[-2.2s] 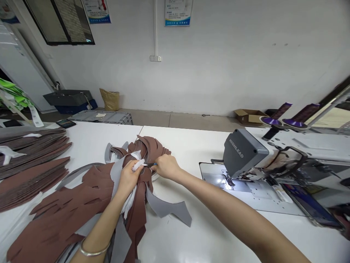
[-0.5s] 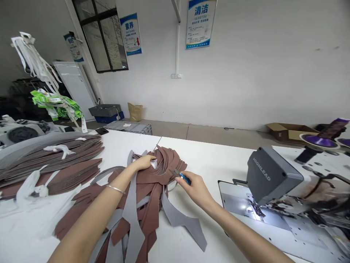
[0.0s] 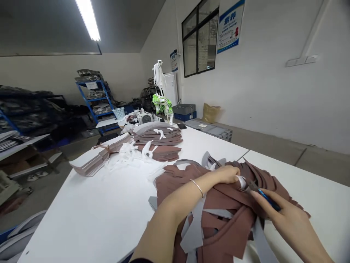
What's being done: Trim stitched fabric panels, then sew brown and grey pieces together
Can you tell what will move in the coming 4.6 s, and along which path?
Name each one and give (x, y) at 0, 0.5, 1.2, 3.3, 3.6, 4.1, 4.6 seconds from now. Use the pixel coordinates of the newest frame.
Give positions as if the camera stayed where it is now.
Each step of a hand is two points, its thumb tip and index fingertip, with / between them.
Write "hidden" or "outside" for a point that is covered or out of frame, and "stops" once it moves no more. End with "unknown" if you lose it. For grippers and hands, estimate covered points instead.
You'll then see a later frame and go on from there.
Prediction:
blue thread snips: (264, 196) (256, 188) (248, 181) outside outside (273, 236) (285, 249)
heap of brown and grey fabric pieces: (224, 212) (211, 203) (210, 202) (221, 197) (216, 200) (212, 199) (212, 201)
white fabric tie: (242, 181) (240, 175) (238, 174) hidden hidden hidden hidden
white fabric tie: hidden hidden hidden (277, 227) (259, 226) (253, 223) (245, 205)
left hand: (242, 181)/(241, 179) (238, 172)/(236, 173) (235, 173)/(238, 175) (252, 233)/(252, 240) (242, 209)/(242, 213) (247, 208)/(248, 211) (223, 194)/(220, 197)
right hand: (256, 194)/(259, 195) (253, 190)/(262, 194) (247, 182)/(252, 182) outside outside (276, 245)/(283, 248) (288, 261)/outside

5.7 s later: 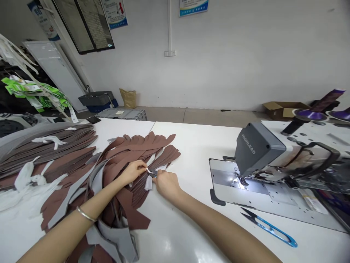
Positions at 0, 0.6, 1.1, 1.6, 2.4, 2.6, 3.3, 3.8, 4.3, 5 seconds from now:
blue thread snips: (155, 175) (156, 177) (163, 178) (161, 186) (170, 189) (157, 186) (161, 177) (168, 171) (164, 167) (158, 172)
heap of brown and grey fabric pieces: (112, 188) (112, 188) (112, 188) (112, 188) (116, 195) (112, 193) (122, 196) (129, 193) (130, 194) (130, 191)
white fabric tie: (149, 178) (141, 163) (71, 171) outside hidden hidden hidden hidden hidden hidden
white fabric tie: hidden hidden hidden (132, 174) (134, 170) (133, 173) (135, 173) (135, 173) (149, 176) (149, 177)
left hand: (145, 169)/(147, 171) (140, 161)/(142, 164) unknown
right hand: (154, 178)/(159, 177) (157, 180)/(161, 182) (161, 182)/(164, 182) (160, 188)/(162, 189) (170, 192)/(172, 191) (160, 188)/(158, 183) (165, 176)/(161, 175) (171, 171)/(167, 169) (160, 168)/(165, 168) (157, 176)/(162, 175)

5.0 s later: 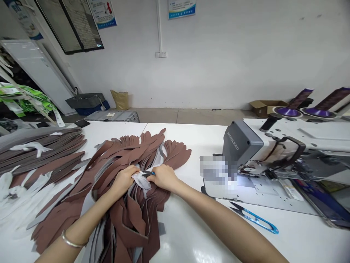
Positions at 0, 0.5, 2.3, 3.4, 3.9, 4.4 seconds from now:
blue thread snips: (150, 174) (150, 171) (164, 175) (168, 185) (170, 182) (161, 170)
heap of brown and grey fabric pieces: (120, 196) (117, 192) (126, 197) (129, 195) (131, 191) (134, 185)
right hand: (148, 178)/(154, 176) (149, 178)/(155, 176) (163, 179)/(162, 180) (167, 187)/(164, 188) (169, 183)/(166, 184) (160, 173)/(160, 173)

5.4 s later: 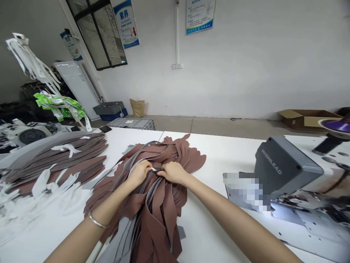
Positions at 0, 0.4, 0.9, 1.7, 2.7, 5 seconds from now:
blue thread snips: (159, 169) (158, 171) (179, 175) (160, 169) (198, 190) (180, 189)
heap of brown and grey fabric pieces: (147, 194) (147, 194) (147, 194) (147, 194) (147, 194) (152, 187)
stack of curved brown panels: (75, 174) (75, 174) (75, 174) (75, 174) (75, 174) (68, 170)
white fabric tie: (153, 169) (153, 171) (152, 159) (145, 161) hidden hidden
left hand: (150, 168)/(152, 170) (150, 169)/(153, 171) (145, 156)/(145, 158) (144, 148)/(141, 150) (104, 175)/(104, 173) (74, 174)/(72, 171)
right hand: (159, 173)/(165, 172) (160, 172)/(164, 175) (173, 175)/(177, 181) (156, 173)/(161, 170) (192, 196)/(192, 193) (178, 192)/(178, 184)

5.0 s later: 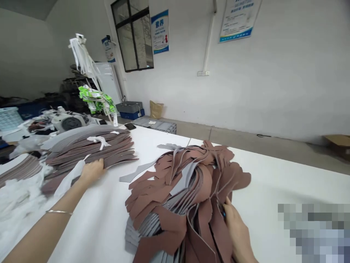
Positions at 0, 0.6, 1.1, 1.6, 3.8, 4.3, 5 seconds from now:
blue thread snips: (224, 213) (225, 208) (225, 204) (159, 160) hidden hidden (235, 230)
heap of brown and grey fabric pieces: (186, 201) (191, 205) (191, 191) stops
stack of curved brown panels: (101, 162) (142, 184) (147, 173) stops
stack of curved brown panels: hidden (90, 163) (90, 163) (90, 163) (90, 160) (92, 168) (129, 173)
white fabric tie: (74, 174) (121, 172) (153, 171) (154, 170) hidden hidden hidden
white fabric tie: hidden (89, 177) (89, 177) (89, 177) (87, 179) (106, 180) (151, 181)
left hand: (104, 167)/(102, 164) (162, 166)/(161, 162) (146, 166)/(151, 160) (150, 159)/(148, 161) (87, 169)/(89, 158) (97, 167)/(95, 166) (136, 171)/(139, 169)
right hand: (222, 216)/(219, 204) (224, 213)/(218, 209) (231, 207)/(225, 204) (157, 162)/(163, 163) unknown

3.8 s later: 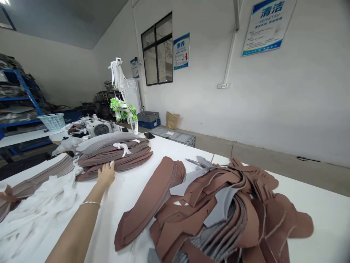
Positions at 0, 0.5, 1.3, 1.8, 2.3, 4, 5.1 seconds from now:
blue thread snips: hidden hidden outside outside (169, 184) (150, 181) (150, 181)
stack of curved brown panels: (114, 167) (114, 175) (152, 188) (149, 200) stops
stack of dark brown panels: (118, 151) (118, 151) (118, 151) (118, 151) (118, 151) (118, 151) (122, 169)
white fabric tie: (109, 186) (126, 190) (176, 202) (170, 205) (168, 203) (67, 184) hidden
white fabric tie: (122, 148) (122, 148) (122, 148) (122, 148) (122, 148) (122, 148) (129, 162)
left hand: (110, 175)/(113, 165) (119, 175)/(118, 173) (160, 187)/(162, 185) (142, 188)/(156, 180) (159, 178)/(155, 179) (87, 167)/(83, 160) (129, 174)/(127, 169)

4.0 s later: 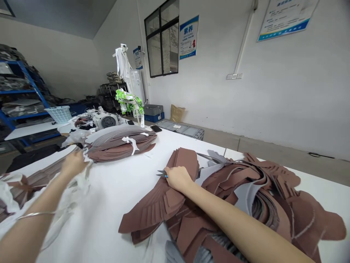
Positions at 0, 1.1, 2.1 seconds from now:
stack of dark brown panels: (126, 146) (132, 162) (137, 179)
white fabric tie: (131, 142) (140, 155) (150, 167)
left hand: (97, 159)/(93, 152) (139, 167)/(137, 162) (140, 165)/(136, 170)

